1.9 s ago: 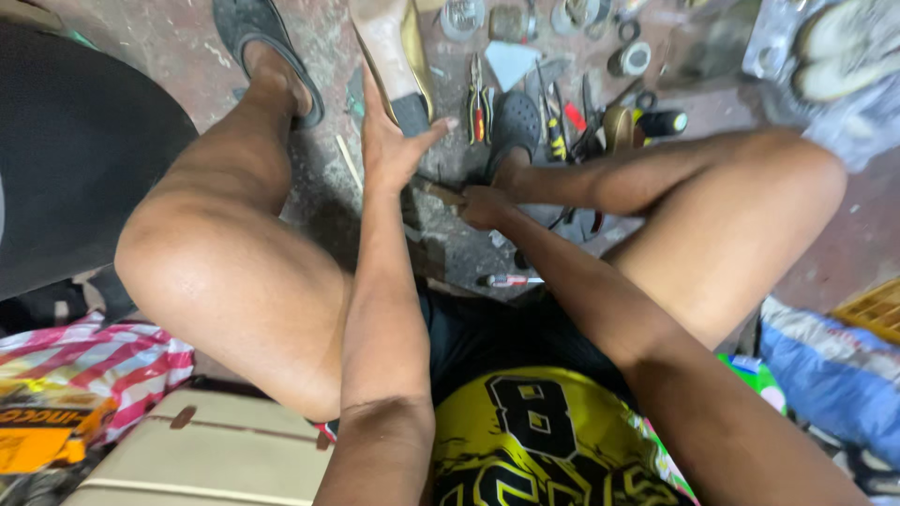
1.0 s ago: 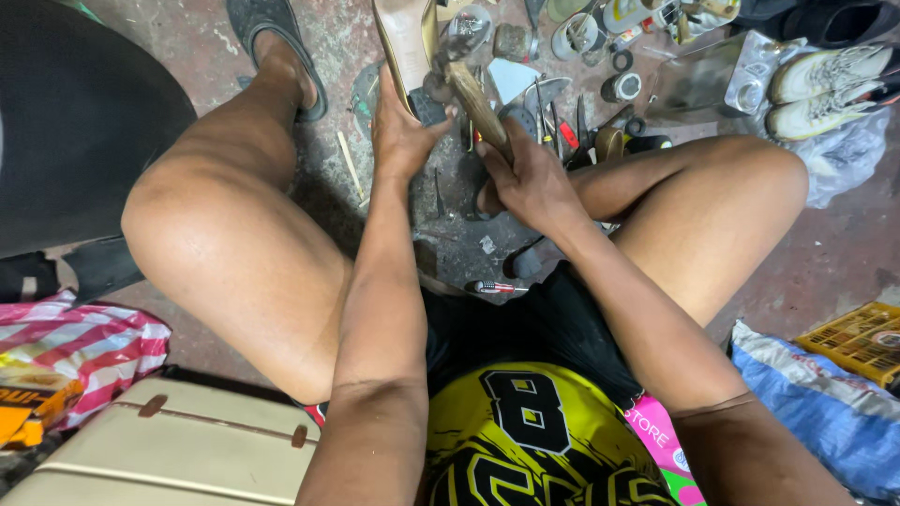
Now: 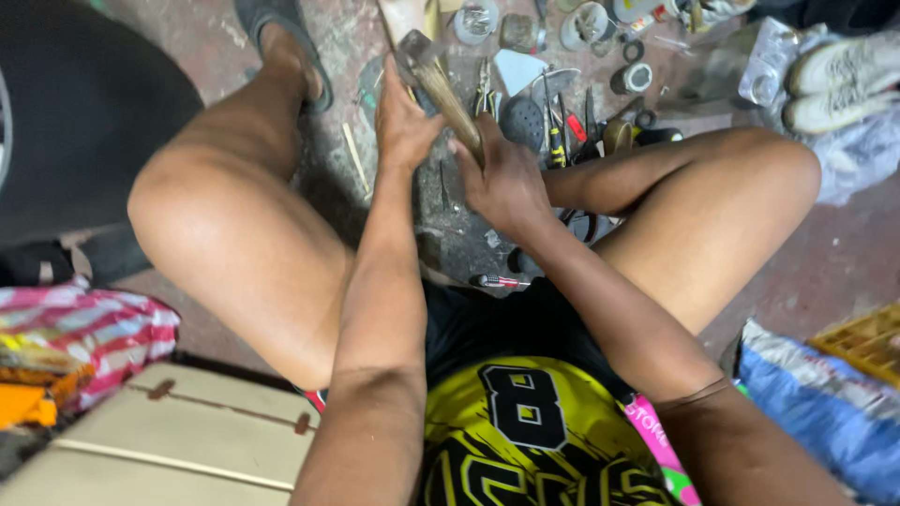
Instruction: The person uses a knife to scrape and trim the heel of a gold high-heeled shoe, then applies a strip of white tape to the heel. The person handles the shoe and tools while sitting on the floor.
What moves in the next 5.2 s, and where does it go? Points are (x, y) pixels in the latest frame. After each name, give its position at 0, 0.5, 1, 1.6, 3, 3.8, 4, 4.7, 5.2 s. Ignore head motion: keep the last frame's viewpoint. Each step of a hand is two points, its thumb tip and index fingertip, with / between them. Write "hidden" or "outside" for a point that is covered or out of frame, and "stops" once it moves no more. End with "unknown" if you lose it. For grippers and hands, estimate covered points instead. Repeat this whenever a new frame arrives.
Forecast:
gold high-heeled shoe: (408, 28) (409, 49) (401, 27) (401, 39) (407, 47) (392, 30) (393, 15) (384, 14) outside
wooden-handled hammer: (444, 96) (468, 142) (478, 119) (470, 102) (452, 125) (465, 86) (635, 75) (610, 218) hidden
left hand: (454, 113)/(385, 52) (446, 104)/(400, 58) (449, 110)/(384, 43) (447, 109)/(393, 51) (447, 107)/(399, 56) (443, 113)/(388, 59) (440, 96)/(377, 65) (423, 91)/(371, 86) outside/(341, 3)
right hand: (459, 153)/(473, 130) (468, 181)/(477, 166) (476, 155)/(486, 146) (461, 145)/(484, 128) (458, 165)/(478, 157) (474, 142)/(483, 116) (645, 122)/(616, 114) (589, 235)/(590, 235) (525, 292)/(517, 275)

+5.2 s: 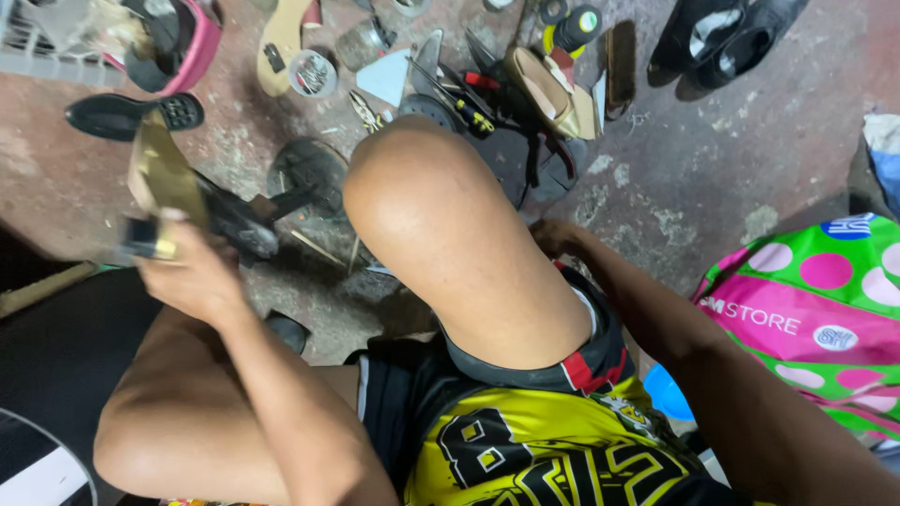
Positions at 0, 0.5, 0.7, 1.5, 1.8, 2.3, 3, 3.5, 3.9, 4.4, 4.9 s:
gold high-heeled shoe: (166, 180) (19, 143) (149, 182) (362, 424) (306, 447) (293, 391) (256, 350) (269, 294) (273, 287) (294, 308) (305, 319)
yellow and black screwdriver: (475, 118) (475, 118) (475, 118) (475, 118) (475, 118) (475, 118) (475, 118) (465, 126) (457, 132) (449, 139) (432, 101)
left hand: (171, 212)/(169, 225) outside/(64, 221) (88, 330)/(161, 257) (270, 453)/(308, 386) outside/(225, 349) (342, 434)/(248, 323) (187, 403)/(220, 282) (226, 317)/(242, 260) (267, 298)/(251, 261) (271, 323)/(264, 274) (274, 329)/(280, 284)
right hand: (532, 265)/(518, 251) (517, 212)/(523, 203) (522, 137)/(516, 114) (393, 455)/(367, 393) (377, 459)/(331, 426) (352, 308)/(320, 271) (448, 153)/(448, 141) (437, 162)/(444, 164) (427, 116)/(434, 104) (447, 107)/(460, 99) (419, 125)/(436, 101)

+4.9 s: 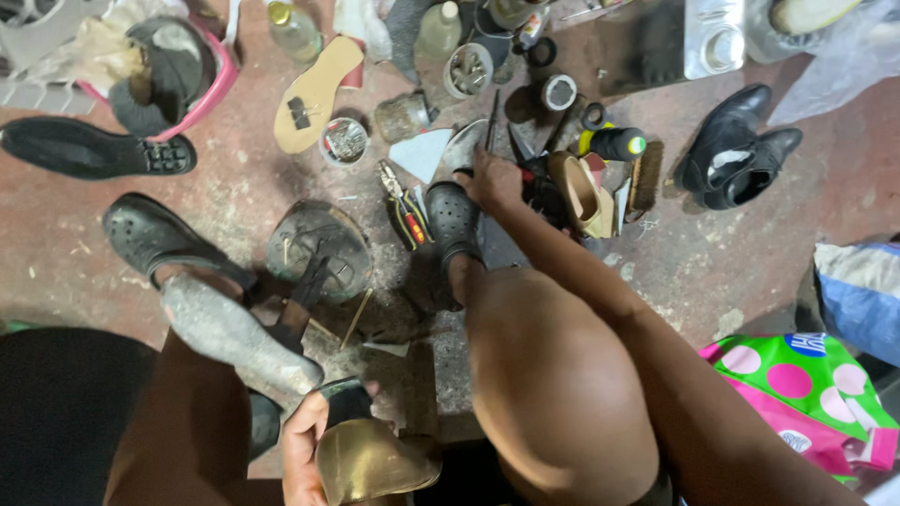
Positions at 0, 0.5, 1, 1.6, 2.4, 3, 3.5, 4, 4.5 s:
gold high-heeled shoe: (368, 455) (354, 450) (365, 454) (388, 479) outside outside outside outside outside
curved wide-bladed knife: (463, 149) (463, 149) (455, 173) (542, 171) outside outside outside outside outside
yellow and black screwdriver: (488, 166) (484, 171) (491, 201) stops
left hand: (339, 478)/(326, 396) (297, 415)/(305, 359) (300, 432)/(304, 367) (366, 499)/(331, 394) outside outside outside outside/(503, 489) outside/(508, 486)
right hand: (455, 177)/(478, 153) (447, 182)/(471, 162) (457, 177)/(470, 171) (538, 164)/(510, 179) outside outside (527, 485)/(531, 466) (518, 452)/(526, 415) (523, 467)/(525, 416)

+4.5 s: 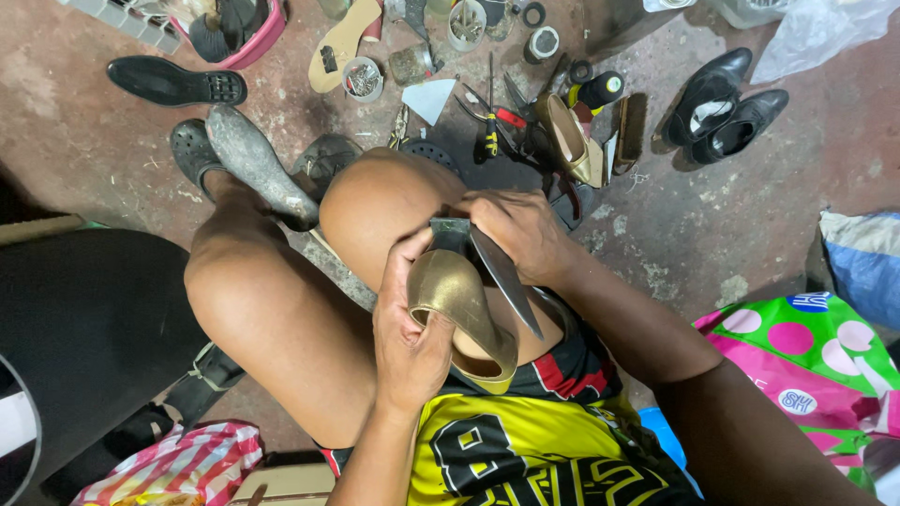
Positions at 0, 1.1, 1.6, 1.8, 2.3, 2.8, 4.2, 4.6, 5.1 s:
gold high-heeled shoe: (460, 309) (451, 303) (450, 317) (450, 321) (456, 317) (451, 309) (439, 312) stops
curved wide-bladed knife: (502, 275) (501, 250) (501, 264) (506, 269) (519, 280) (525, 279) (509, 280) (501, 265) (492, 246)
left hand: (451, 298)/(437, 236) (453, 291)/(439, 225) (444, 300)/(433, 248) (445, 304)/(442, 255) (452, 306)/(450, 253) (447, 294)/(443, 244) (432, 310)/(440, 250) (434, 305)/(442, 247) (447, 302)/(443, 248)
right hand: (463, 260)/(466, 216) (474, 246)/(467, 205) (482, 261)/(475, 224) (487, 257)/(480, 225) (493, 261)/(485, 227) (493, 256)/(493, 240) (497, 257)/(481, 222) (483, 253)/(481, 219) (472, 249)/(479, 211)

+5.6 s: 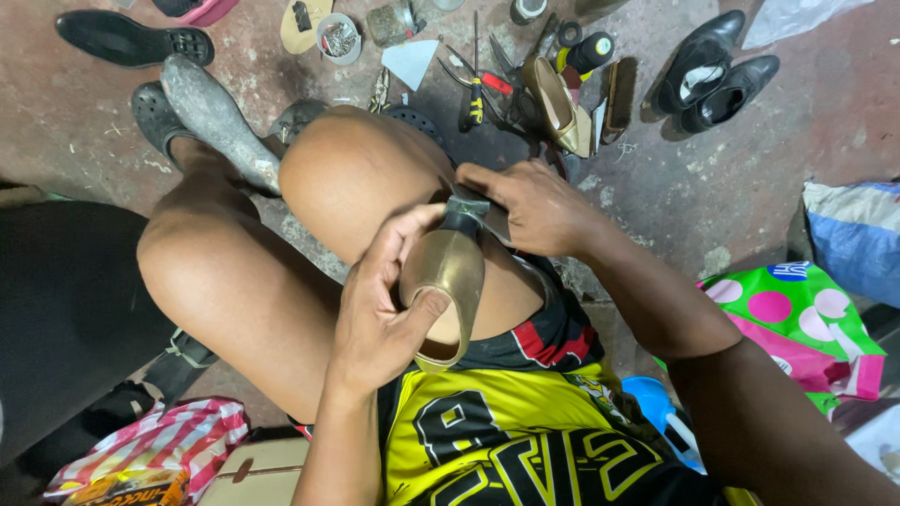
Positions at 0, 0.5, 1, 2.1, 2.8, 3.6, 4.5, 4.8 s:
gold high-heeled shoe: (443, 288) (446, 291) (437, 290) (435, 287) (453, 289) (448, 297) (443, 302) (446, 312)
curved wide-bladed knife: (489, 219) (499, 230) (507, 254) (495, 245) (511, 245) (521, 276) (500, 255) (498, 252)
left hand: (445, 292)/(435, 218) (438, 299)/(445, 228) (433, 291)/(436, 222) (434, 303)/(435, 229) (455, 323)/(407, 223) (439, 307)/(438, 236) (426, 327)/(442, 240) (425, 334)/(445, 240)
right hand: (471, 226)/(461, 181) (487, 231)/(475, 190) (491, 240)/(491, 209) (470, 242)/(473, 202) (483, 244)/(479, 205) (496, 264)/(492, 227) (478, 248)/(484, 217) (483, 255)/(484, 218)

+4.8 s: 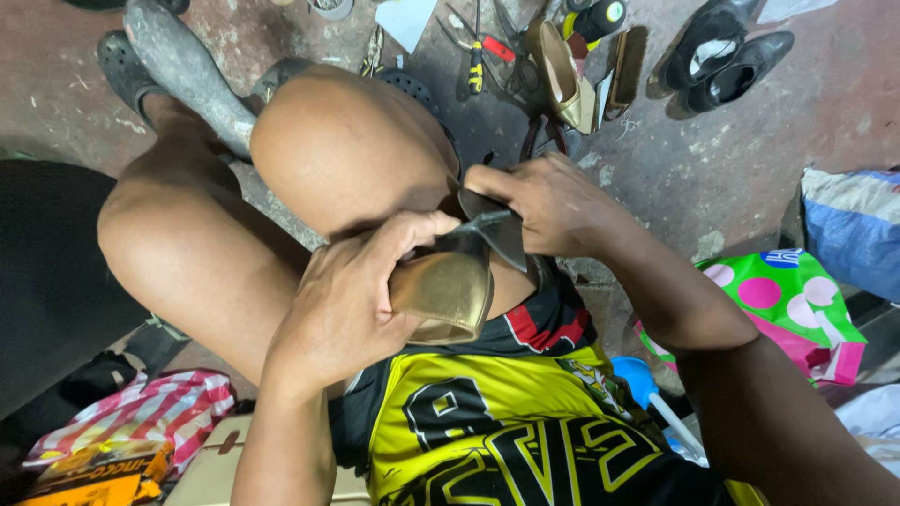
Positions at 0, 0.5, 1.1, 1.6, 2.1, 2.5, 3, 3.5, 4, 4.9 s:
gold high-heeled shoe: (440, 291) (440, 286) (438, 288) (450, 301) (426, 277) (384, 292) (367, 303) (265, 233) (276, 176) (298, 169)
curved wide-bladed knife: (496, 229) (512, 252) (518, 244) (503, 215) (547, 167) (527, 172) (523, 180) (515, 195) (515, 237) (485, 241)
left hand: (418, 314)/(441, 214) (417, 305)/(426, 200) (412, 307)/(414, 150) (405, 299)/(441, 156) (396, 290)/(396, 156) (385, 277)/(353, 185) (368, 317)/(278, 257) (323, 305)/(342, 242) (366, 232)/(360, 188) (346, 223)/(364, 180)
right hand: (480, 231)/(482, 192) (491, 243)/(484, 203) (506, 245)/(478, 195) (494, 210)/(478, 176) (491, 213)/(460, 204) (471, 235)/(444, 219) (463, 270)/(422, 241) (424, 263)/(400, 205) (456, 194)/(446, 162) (449, 216)/(443, 176)

